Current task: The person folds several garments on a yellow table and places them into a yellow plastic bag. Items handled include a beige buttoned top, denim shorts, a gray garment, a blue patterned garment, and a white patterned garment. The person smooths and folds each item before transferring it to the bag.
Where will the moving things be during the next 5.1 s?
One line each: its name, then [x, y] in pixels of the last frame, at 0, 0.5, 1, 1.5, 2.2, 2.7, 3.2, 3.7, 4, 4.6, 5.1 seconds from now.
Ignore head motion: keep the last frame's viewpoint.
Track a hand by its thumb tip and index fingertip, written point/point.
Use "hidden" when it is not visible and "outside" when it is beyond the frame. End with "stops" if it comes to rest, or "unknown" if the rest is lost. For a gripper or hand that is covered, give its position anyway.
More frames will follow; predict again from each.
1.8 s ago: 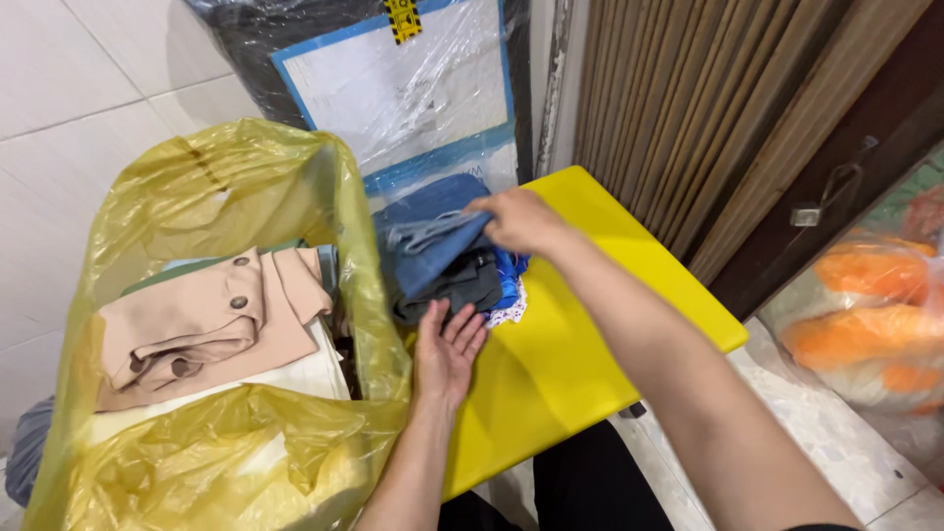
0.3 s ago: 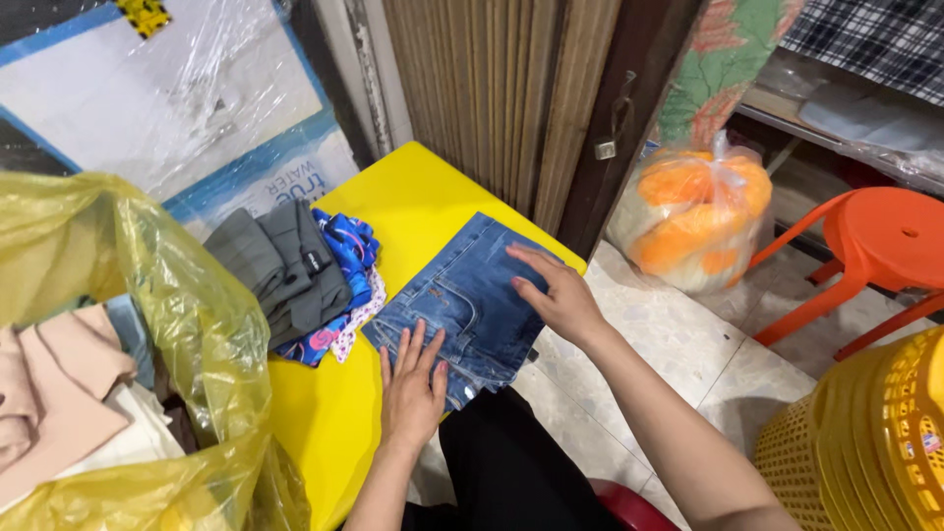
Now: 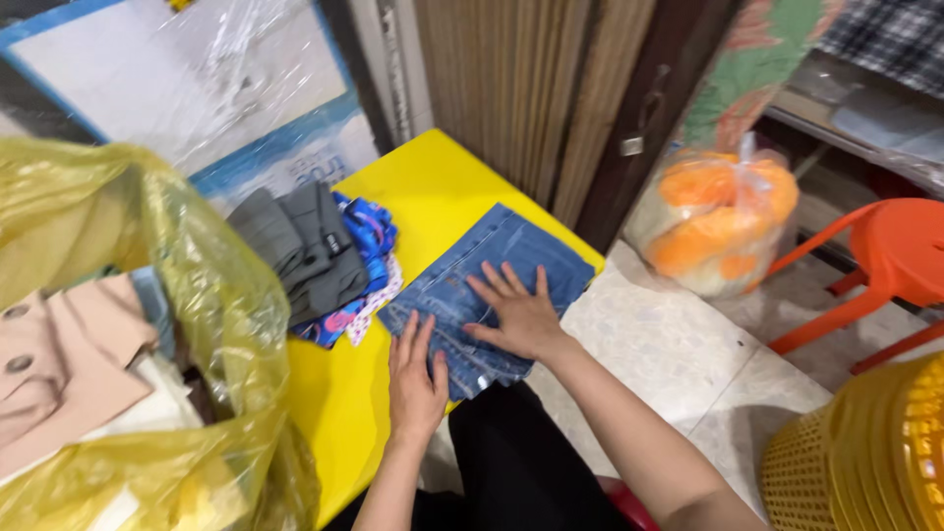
blue denim shorts: [487, 299] [487, 295] [486, 292] [483, 296] [481, 290] [480, 289] [488, 285] [487, 292] [483, 293] [498, 286] [508, 304]
left hand: [439, 353]/[430, 317] [405, 348]/[399, 323] [408, 341]/[406, 324] [409, 340]/[387, 311] [434, 324]/[374, 313] [480, 374]/[463, 338] [466, 224]/[446, 208] [463, 253]/[446, 234] [482, 381]/[466, 348] [464, 327]/[433, 313] [473, 341]/[443, 338]
right hand: [469, 330]/[474, 273] [481, 386]/[466, 312] [511, 380]/[469, 331] [525, 281]/[521, 258] [478, 360]/[466, 316] [564, 301]/[583, 265] [550, 275]/[563, 247] [547, 263]/[563, 241] [567, 267]/[560, 232] [551, 237]/[552, 218] [575, 274]/[577, 270]

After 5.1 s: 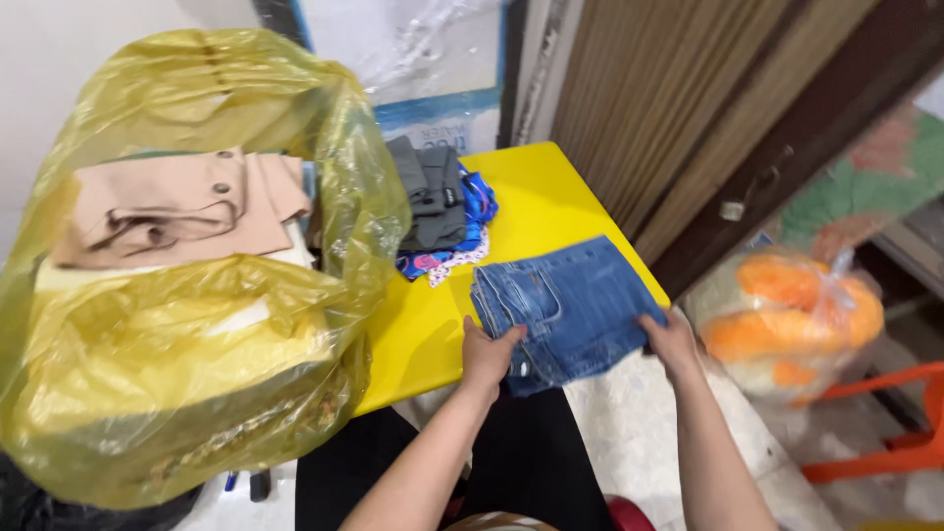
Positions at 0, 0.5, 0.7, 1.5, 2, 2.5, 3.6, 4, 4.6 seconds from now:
blue denim shorts: [562, 313] [590, 326] [541, 242] [207, 244] [204, 259] [134, 189] [207, 278] [198, 287] [196, 276]
yellow plastic bag: [199, 265] [199, 265] [199, 265] [199, 265] [199, 265] [248, 275] [190, 283] [181, 292] [215, 281]
left hand: [521, 331]/[493, 320] [533, 324]/[506, 273] [455, 248]/[410, 189] [93, 245]/[64, 210] [133, 246]/[98, 229] [187, 351]/[190, 288] [3, 438]/[10, 418] outside [58, 322]/[52, 313]
right hand: [634, 310]/[635, 308] [649, 346]/[643, 321] [617, 284]/[621, 249] [322, 249]/[316, 229] [277, 330]/[238, 222] [232, 230]/[207, 157] [202, 325]/[200, 265] [140, 386]/[82, 347] [264, 277]/[257, 223]

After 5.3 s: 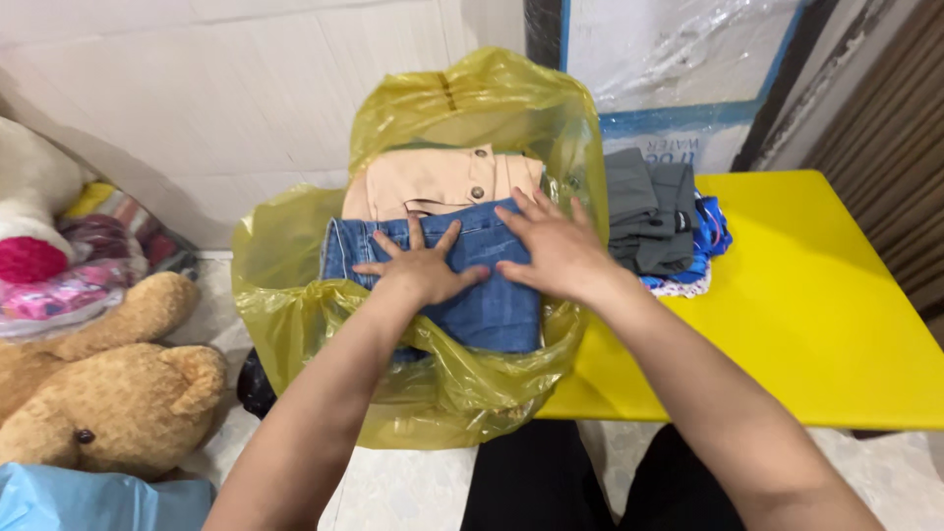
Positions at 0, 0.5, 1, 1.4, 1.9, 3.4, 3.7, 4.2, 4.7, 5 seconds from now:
blue denim shorts: [450, 277] [439, 270] [441, 262] [383, 238] [444, 265] stops
gray garment: [649, 209] [649, 209] [649, 209] [649, 209] [649, 209] [639, 228] [732, 282] [791, 308] [782, 297] [754, 319]
blue patterned garment: [710, 229] [710, 229] [710, 229] [710, 229] [710, 229] [721, 253] [839, 299] [920, 309] stops
white patterned garment: [686, 288] [686, 288] [686, 288] [686, 288] [686, 288] [684, 310] [798, 378] outside stops
yellow plastic bag: [428, 258] [428, 258] [427, 253] [448, 276] [456, 271] [448, 261] stops
left hand: [488, 272]/[455, 221] [487, 286]/[462, 232] [483, 289]/[458, 229] [500, 286]/[482, 230] [573, 354]/[575, 274] [612, 264]/[572, 254] [722, 336]/[675, 310] [709, 391]/[689, 348] [681, 320]/[670, 312] [642, 332]/[650, 336]
right hand: [498, 269]/[498, 205] [591, 348]/[597, 314] [539, 336]/[538, 313] [584, 251]/[584, 234] [606, 400]/[611, 321] [693, 252]/[714, 234] [806, 309]/[815, 283] [921, 325]/outside [796, 309]/[819, 292] [647, 412]/[651, 377]

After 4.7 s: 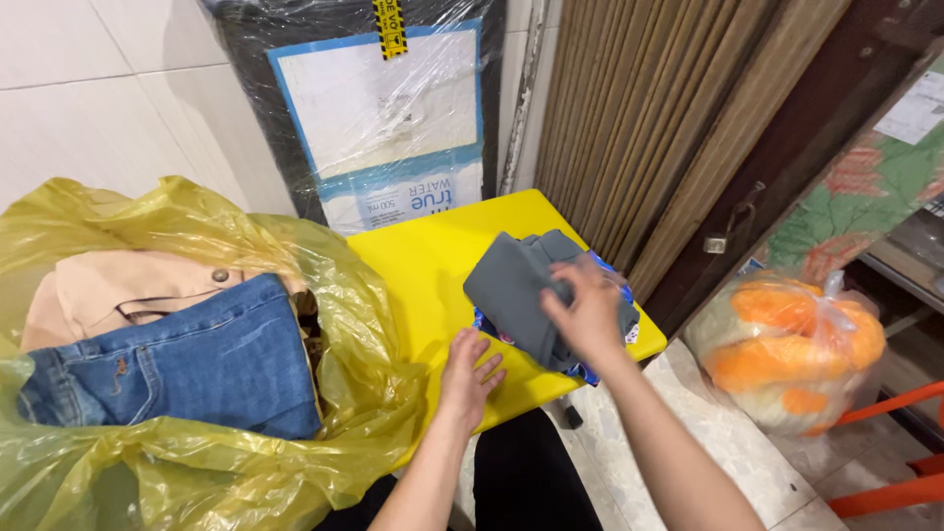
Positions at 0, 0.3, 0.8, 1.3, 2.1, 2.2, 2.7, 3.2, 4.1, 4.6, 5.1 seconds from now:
gray garment: [534, 292] [526, 315] [516, 320] [513, 319] [520, 315] [517, 313] [360, 207] [433, 275] [509, 346] [461, 331] [460, 356]
blue patterned garment: [609, 274] [609, 274] [609, 274] [609, 274] [609, 274] [609, 274] [557, 285] [526, 230] [527, 239] stops
white patterned garment: [631, 333] [631, 333] [631, 333] [631, 333] [631, 333] [631, 333] [617, 325] [585, 268] stops
left hand: [472, 335]/[467, 330] [448, 357]/[459, 357] [441, 367]/[457, 356] [434, 363]/[459, 352] [466, 362]/[471, 354] [462, 351]/[464, 345] [394, 243]/[362, 214] [426, 292]/[406, 269] [434, 386]/[400, 359] [430, 378]/[419, 359] [450, 369]/[428, 352]
right hand: [542, 298]/[552, 281] [463, 430]/[458, 396] [597, 299]/[641, 271] [533, 313]/[540, 297] [512, 431]/[512, 358] [555, 371]/[581, 317] [532, 348]/[550, 290] [504, 291]/[523, 240] [603, 369]/[606, 349] [457, 411]/[448, 370] [461, 474]/[440, 431]

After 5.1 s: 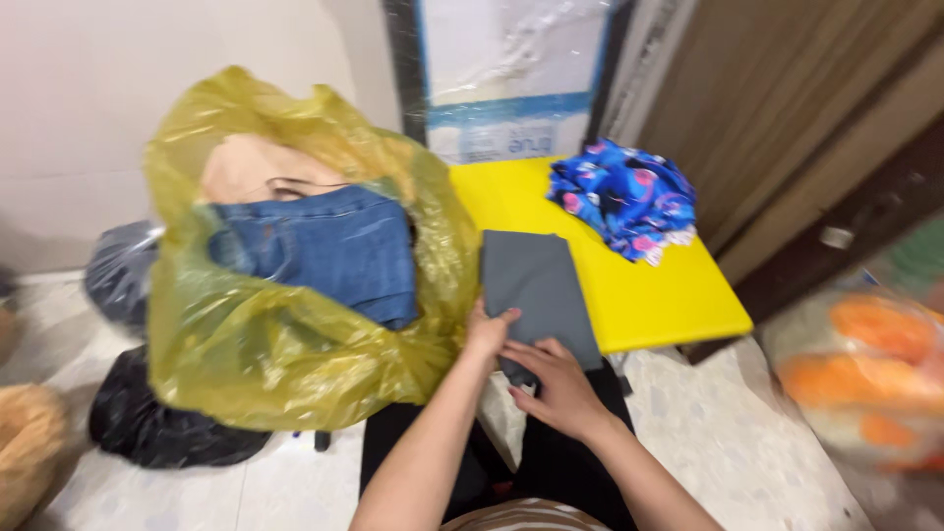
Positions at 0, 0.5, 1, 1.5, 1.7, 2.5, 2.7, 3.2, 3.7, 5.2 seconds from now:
gray garment: [535, 295] [479, 251] [327, 230] [309, 236] [311, 237] [323, 309] stops
blue patterned garment: [624, 198] [624, 198] [624, 198] [624, 198] [624, 198] [624, 198] [624, 188] [618, 194] [588, 254] [570, 309]
white patterned garment: [673, 242] [673, 242] [673, 242] [673, 242] [673, 242] [673, 242] [673, 242] [679, 246] [666, 297] [663, 290]
left hand: [520, 308]/[500, 290] [450, 252]/[449, 193] [326, 212]/[343, 182] [334, 213]/[311, 181] [329, 217]/[305, 182] [568, 337]/[548, 295] [568, 342]/[548, 301] [568, 340]/[548, 299] [562, 329]/[542, 284] [547, 294]/[572, 287]
right hand: [518, 398]/[506, 356] [567, 269]/[530, 238] [349, 282]/[326, 281] [368, 258]/[363, 208] [369, 264]/[367, 222] [589, 263]/[640, 213] [591, 258]/[616, 196] [605, 250]/[611, 207] [582, 320]/[590, 271] [625, 323]/[596, 314]

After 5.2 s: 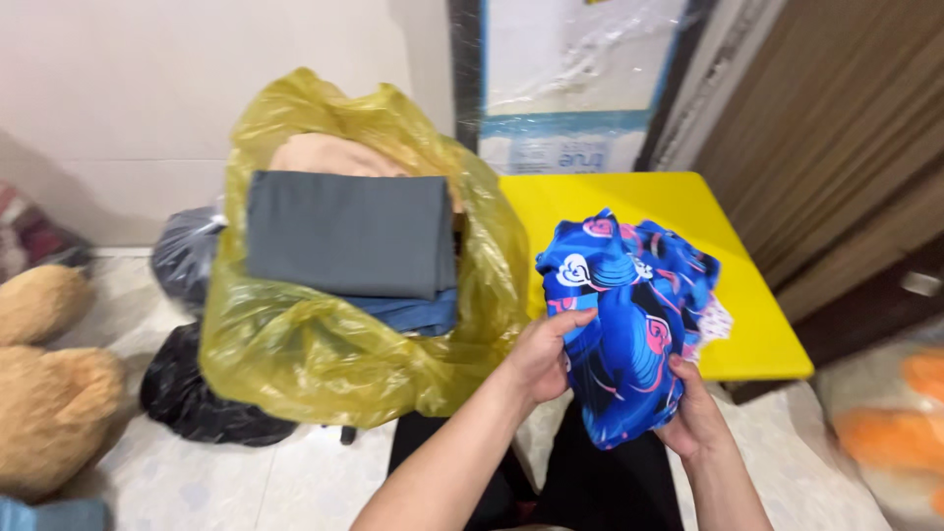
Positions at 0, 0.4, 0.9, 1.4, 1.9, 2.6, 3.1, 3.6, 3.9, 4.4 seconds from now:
blue patterned garment: [612, 332] [361, 214] [358, 233] [355, 228] [322, 236] stops
small blue patterned garment: [679, 273] [679, 273] [679, 273] [679, 273] [636, 273] [650, 266] [656, 244] [681, 225] [698, 234] [661, 267]
white patterned garment: [712, 320] [712, 320] [712, 320] [712, 320] [712, 320] [712, 320] [712, 320] [672, 290] [684, 300] [567, 283]
left hand: [589, 313]/[616, 309] [317, 246]/[303, 223] [328, 311]/[277, 250] [416, 220]/[405, 185] [512, 282]/[506, 220] [614, 339]/[618, 286] [648, 287]/[657, 251] [647, 210]/[639, 198] [684, 240]/[667, 224] [621, 324]/[673, 297]
right hand: [670, 352]/[637, 339] [449, 185]/[452, 119] [426, 201]/[436, 160] [532, 226]/[538, 199] [602, 336]/[630, 289] [666, 339]/[684, 284] [696, 273]/[692, 249] [618, 328]/[640, 287] [614, 327]/[628, 304] [678, 337]/[693, 301]

